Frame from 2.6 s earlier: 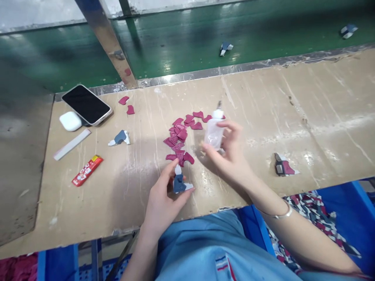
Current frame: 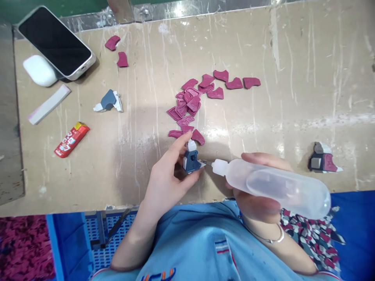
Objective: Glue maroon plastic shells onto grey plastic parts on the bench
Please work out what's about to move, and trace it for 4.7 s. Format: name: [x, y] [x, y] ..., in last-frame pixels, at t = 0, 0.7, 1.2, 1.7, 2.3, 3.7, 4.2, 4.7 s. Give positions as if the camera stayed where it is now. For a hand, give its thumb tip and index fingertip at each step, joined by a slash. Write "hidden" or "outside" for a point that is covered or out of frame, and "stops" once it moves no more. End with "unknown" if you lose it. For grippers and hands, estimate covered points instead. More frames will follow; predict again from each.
clear plastic glue bottle: hidden [292, 147] [327, 114] stops
maroon plastic shell: [251, 82] [251, 82] [251, 82] [231, 112] [195, 166] [220, 184] [203, 170] [202, 166]
left hand: [197, 168]/[192, 135] [197, 168]/[192, 136] [194, 166]/[189, 137] [196, 167]/[190, 136] [193, 171]/[193, 136] [194, 167]/[200, 143] [195, 167]/[196, 138] [208, 177]/[197, 132]

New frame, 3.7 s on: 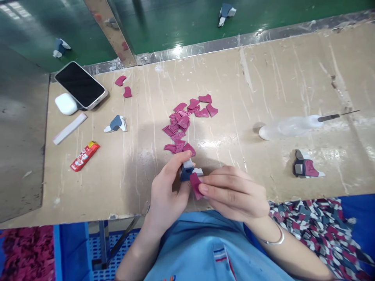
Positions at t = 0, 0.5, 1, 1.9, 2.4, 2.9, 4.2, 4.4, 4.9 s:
grey and white plastic part: [188, 171] [187, 169] [187, 168] [190, 168] [197, 170] [193, 171] [197, 181] [194, 183] [190, 178]
maroon plastic shell: [196, 186] [189, 176] [188, 173] [189, 171] [193, 178] [188, 179] [198, 191] [196, 194] [193, 190]
left hand: [187, 176]/[188, 154] [188, 176]/[187, 150] [196, 183]/[185, 146] [195, 176]/[188, 150] [190, 181]/[193, 166] [189, 177]/[165, 178] [212, 193]/[178, 185] [215, 198]/[177, 183] [206, 192]/[177, 181]
right hand: [204, 192]/[194, 183] [198, 185]/[186, 184] [198, 180]/[183, 177] [194, 180]/[199, 170] [194, 179]/[183, 162] [188, 177]/[181, 165] [184, 175]/[180, 186] [181, 179]/[182, 193] [181, 177]/[192, 193]

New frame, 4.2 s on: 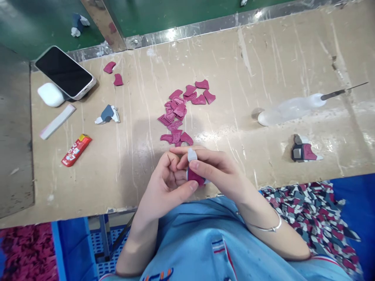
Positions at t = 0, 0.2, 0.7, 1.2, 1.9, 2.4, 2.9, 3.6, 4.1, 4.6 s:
grey and white plastic part: [195, 169] [191, 171] [187, 167] [188, 165] [183, 160] [184, 162] [187, 165] [187, 165] [222, 152] [234, 143]
maroon plastic shell: [196, 176] [193, 180] [189, 177] [190, 174] [184, 166] [188, 168] hidden hidden [224, 157] [235, 146]
left hand: [211, 178]/[175, 174] [214, 184]/[174, 173] [204, 180]/[174, 171] [205, 177]/[177, 169] [203, 169]/[171, 165] [194, 166]/[183, 158] [196, 168]/[184, 165] [196, 166]/[188, 168] [116, 89]/[108, 85] outside/[227, 1]
right hand: [180, 162]/[178, 175] [178, 168]/[180, 182] [178, 166]/[190, 181] [179, 164]/[187, 177] [184, 166]/[175, 153] [192, 165]/[179, 147] [190, 164]/[176, 157] [187, 162]/[177, 158] [229, 152]/[218, 142] [237, 144]/[236, 129]

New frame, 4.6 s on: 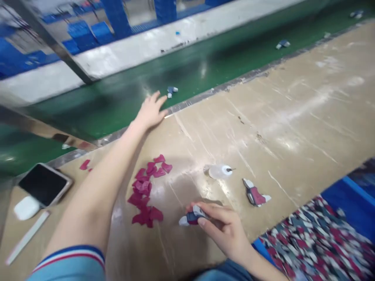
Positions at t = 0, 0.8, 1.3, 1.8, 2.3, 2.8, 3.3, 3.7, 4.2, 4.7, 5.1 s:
clear plastic glue bottle: [220, 172] [220, 172] [220, 172] [220, 172] [209, 196] [197, 238] [197, 254] [212, 264] [208, 257] [209, 248] [226, 172]
grey and white plastic part: [193, 217] [192, 211] [193, 219] [258, 193] stops
maroon plastic shell: [194, 222] [193, 216] [196, 220] [261, 192] stops
grey and white plastic part: [172, 91] [134, 113] [97, 279] [142, 273] [154, 262] [149, 256] [149, 256] [151, 254] stops
left hand: [163, 100]/[165, 106] [135, 108]/[130, 95] [108, 267]/[86, 247] [157, 261]/[136, 228] [169, 249]/[150, 219] [173, 249]/[154, 218] [171, 253]/[155, 218] [172, 249]/[156, 217] [171, 251]/[156, 218] [172, 250]/[157, 218] [169, 248]/[156, 219]
right hand: [195, 219]/[187, 209] [194, 218]/[187, 198] [192, 232]/[187, 199] [248, 217]/[225, 204] [214, 183]/[202, 200] [186, 263]/[187, 224] outside/[182, 237] outside/[191, 241] outside/[187, 237] [190, 279]/[191, 232] [222, 172]/[212, 182]

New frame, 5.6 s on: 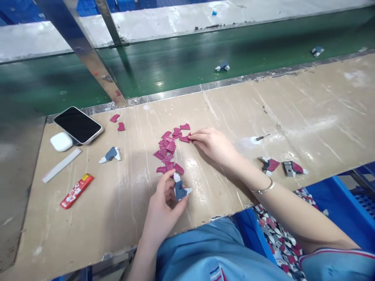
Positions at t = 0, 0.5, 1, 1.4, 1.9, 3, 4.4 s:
grey and white plastic part: [180, 188] [181, 188] [178, 185] [174, 185] [173, 187] [170, 188] [186, 183]
maroon plastic shell: [190, 137] [186, 156] [178, 187] [174, 191] [170, 188] [167, 191] [186, 189]
left hand: [185, 193]/[176, 170] [186, 194]/[177, 170] [184, 198]/[177, 170] [183, 195]/[171, 171] [178, 190]/[166, 171] [177, 191]/[166, 171] [186, 189]/[172, 187]
right hand: [194, 139]/[186, 139] [192, 157]/[191, 160] [190, 200]/[173, 195] [183, 196]/[172, 199] [182, 196]/[191, 191] [177, 199]/[188, 197] [187, 183]/[182, 183]

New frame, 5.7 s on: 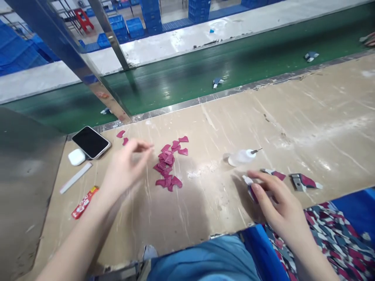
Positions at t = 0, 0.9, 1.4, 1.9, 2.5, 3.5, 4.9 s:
clear plastic glue bottle: [241, 158] [241, 158] [241, 158] [241, 158] [241, 158] [229, 197] [228, 205]
grey and white plastic part: [251, 187] [256, 175] [257, 174] [256, 176] hidden [233, 188] [233, 188]
maroon plastic shell: [253, 192] [258, 176] [259, 176] [259, 178] hidden [236, 189] [236, 189]
grey and white plastic part: [217, 82] [217, 82] [208, 84] [186, 149] [189, 215] [181, 202] [181, 202]
left hand: [154, 151]/[151, 152] [197, 99]/[195, 86] [200, 88]/[190, 83] [173, 169]/[157, 156] [184, 219]/[187, 202] [189, 208]/[182, 199] [189, 209]/[182, 203]
right hand: [249, 186]/[243, 175] [268, 180]/[264, 182] [269, 179]/[268, 179] [275, 182]/[268, 182] [271, 150]/[231, 160] [204, 208]/[204, 186] [199, 215]/[201, 192]

